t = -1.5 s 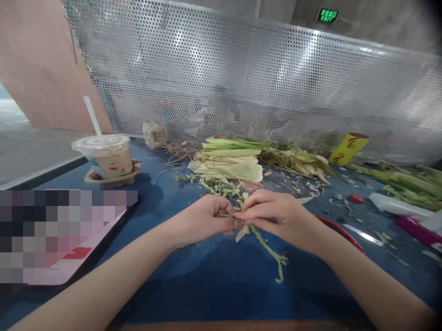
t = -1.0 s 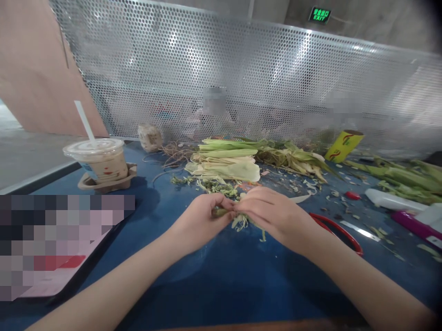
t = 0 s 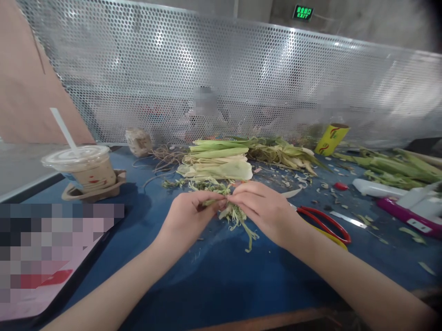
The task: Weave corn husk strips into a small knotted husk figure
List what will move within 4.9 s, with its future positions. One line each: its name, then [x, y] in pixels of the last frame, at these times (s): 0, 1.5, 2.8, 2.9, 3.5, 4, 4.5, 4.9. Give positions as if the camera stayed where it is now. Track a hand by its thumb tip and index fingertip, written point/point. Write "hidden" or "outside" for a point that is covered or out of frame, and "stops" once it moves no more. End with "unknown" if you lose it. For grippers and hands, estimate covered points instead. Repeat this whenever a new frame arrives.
braided green corn husk figure: [231, 208] [232, 207] [238, 213] stops
left hand: [225, 202]/[228, 207] [222, 202]/[226, 205] [230, 212]/[236, 217] [229, 212]/[235, 216] [233, 209]/[235, 214] [234, 212]/[238, 212] [232, 209]/[236, 211] [231, 208]/[233, 207]
right hand: [238, 204]/[227, 201] [240, 208]/[232, 195] [239, 204]/[240, 208] [237, 204]/[237, 207] [237, 203]/[238, 206] [233, 206]/[235, 192] [240, 215]/[238, 202] [243, 208]/[238, 205]

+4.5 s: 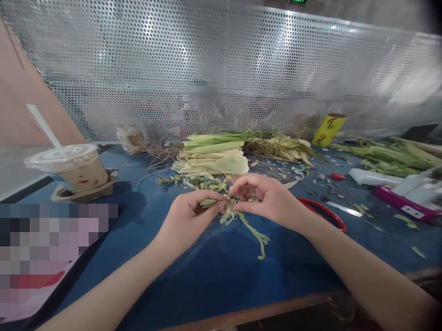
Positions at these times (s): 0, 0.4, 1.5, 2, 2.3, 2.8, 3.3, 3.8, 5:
left hand: [225, 204]/[229, 206] [224, 203]/[226, 202] [225, 207]/[231, 207] [221, 201]/[218, 207] [220, 201]/[217, 207] [218, 197]/[215, 204] [219, 203]/[217, 208] [239, 224]/[234, 205] [240, 222]/[242, 224]
right hand: [233, 209]/[231, 196] [236, 202]/[230, 200] [230, 214]/[225, 211] [228, 206]/[229, 211] [227, 201]/[227, 206] [232, 198]/[236, 200] [227, 208]/[228, 198] [221, 205]/[229, 194] [228, 205]/[230, 191]

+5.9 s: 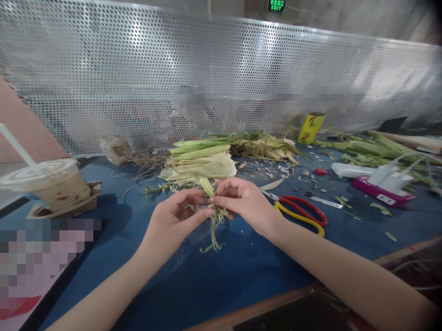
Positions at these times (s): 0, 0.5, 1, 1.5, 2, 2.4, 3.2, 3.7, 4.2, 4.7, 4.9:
braided green corn husk figure: [215, 209] [214, 210] [212, 209] [199, 207] [207, 206] [212, 209] [206, 220] [208, 215] [207, 214] [211, 214] [211, 215]
left hand: [213, 211]/[205, 196] [206, 211]/[208, 206] [200, 210]/[210, 207] [193, 205]/[196, 206] [199, 207]/[204, 207] [197, 211]/[204, 214] [210, 208]/[211, 217] [201, 205]/[203, 215] [203, 211]/[204, 213] [204, 217]/[203, 208] [202, 216]/[201, 201]
right hand: [209, 199]/[218, 196] [207, 206]/[218, 202] [212, 202]/[221, 203] [228, 182]/[236, 186] [215, 202]/[224, 207] [217, 207]/[234, 216] [210, 218]/[224, 228] [211, 208]/[225, 221] [211, 214]/[213, 219] [213, 209]/[219, 216] [212, 211]/[215, 219]

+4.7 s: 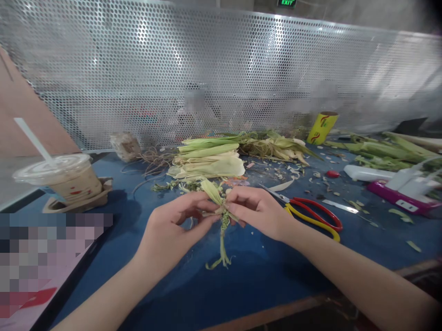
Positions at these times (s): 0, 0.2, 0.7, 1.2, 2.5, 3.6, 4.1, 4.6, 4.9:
left hand: [216, 216]/[216, 208] [214, 216]/[213, 200] [216, 209]/[216, 218] [211, 209]/[216, 213] [213, 214]/[216, 215] [211, 217]/[222, 219] [214, 211]/[216, 208] [216, 210]/[219, 210] [216, 213]/[222, 213]
right hand: [225, 209]/[232, 216] [224, 210]/[227, 219] [223, 214]/[223, 222] [227, 209]/[229, 218] [223, 209]/[229, 221] [224, 210]/[227, 219] [223, 214]/[220, 216] [222, 205]/[220, 197] [224, 206]/[218, 201]

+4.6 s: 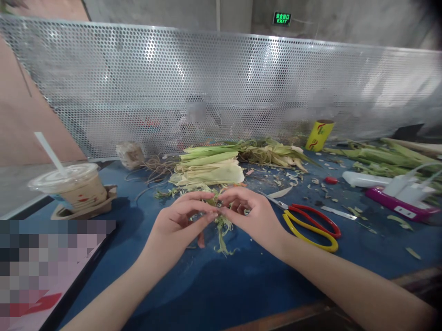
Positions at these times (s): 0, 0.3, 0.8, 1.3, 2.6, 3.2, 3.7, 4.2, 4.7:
braided green corn husk figure: [220, 220] [223, 221] [224, 221] [224, 225] [228, 224] [226, 230] [223, 228] [223, 233] [221, 238]
left hand: [216, 217]/[218, 216] [215, 219]/[221, 219] [213, 216]/[218, 224] [211, 221]/[209, 223] [217, 228]/[226, 228] [211, 222]/[219, 218] [208, 220]/[228, 215] [212, 227]/[225, 224] [210, 230]/[214, 236]
right hand: [222, 212]/[219, 203] [223, 212]/[217, 208] [220, 213]/[223, 215] [218, 218]/[221, 219] [220, 215]/[224, 218] [217, 220]/[221, 222] [219, 222]/[222, 222] [220, 229]/[225, 229] [219, 235]/[222, 238]

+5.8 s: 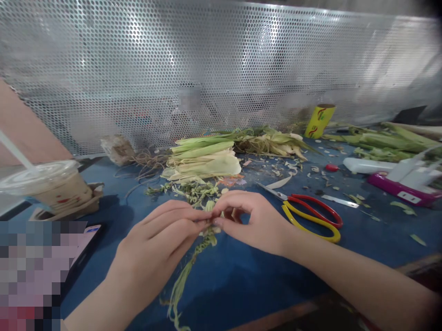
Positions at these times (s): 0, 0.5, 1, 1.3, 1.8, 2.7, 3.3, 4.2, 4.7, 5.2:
braided green corn husk figure: [209, 232] [212, 218] [211, 216] [211, 219] [213, 215] [215, 216] [207, 224] [220, 230] [213, 220] [219, 229]
left hand: [201, 228]/[206, 237] [200, 221]/[206, 230] [202, 218]/[200, 230] [205, 223]/[206, 237] [203, 219]/[204, 234] [206, 223]/[202, 229] [211, 213]/[201, 222] [207, 225]/[200, 230] [202, 218]/[198, 218] [210, 230]/[209, 221]
right hand: [219, 222]/[212, 224] [216, 219]/[213, 217] [221, 214]/[209, 208] [219, 215]/[207, 212] [220, 214]/[206, 209] [223, 214]/[215, 216] [218, 219]/[204, 218] [231, 216]/[222, 225] [235, 209]/[234, 218] [225, 205]/[226, 210]

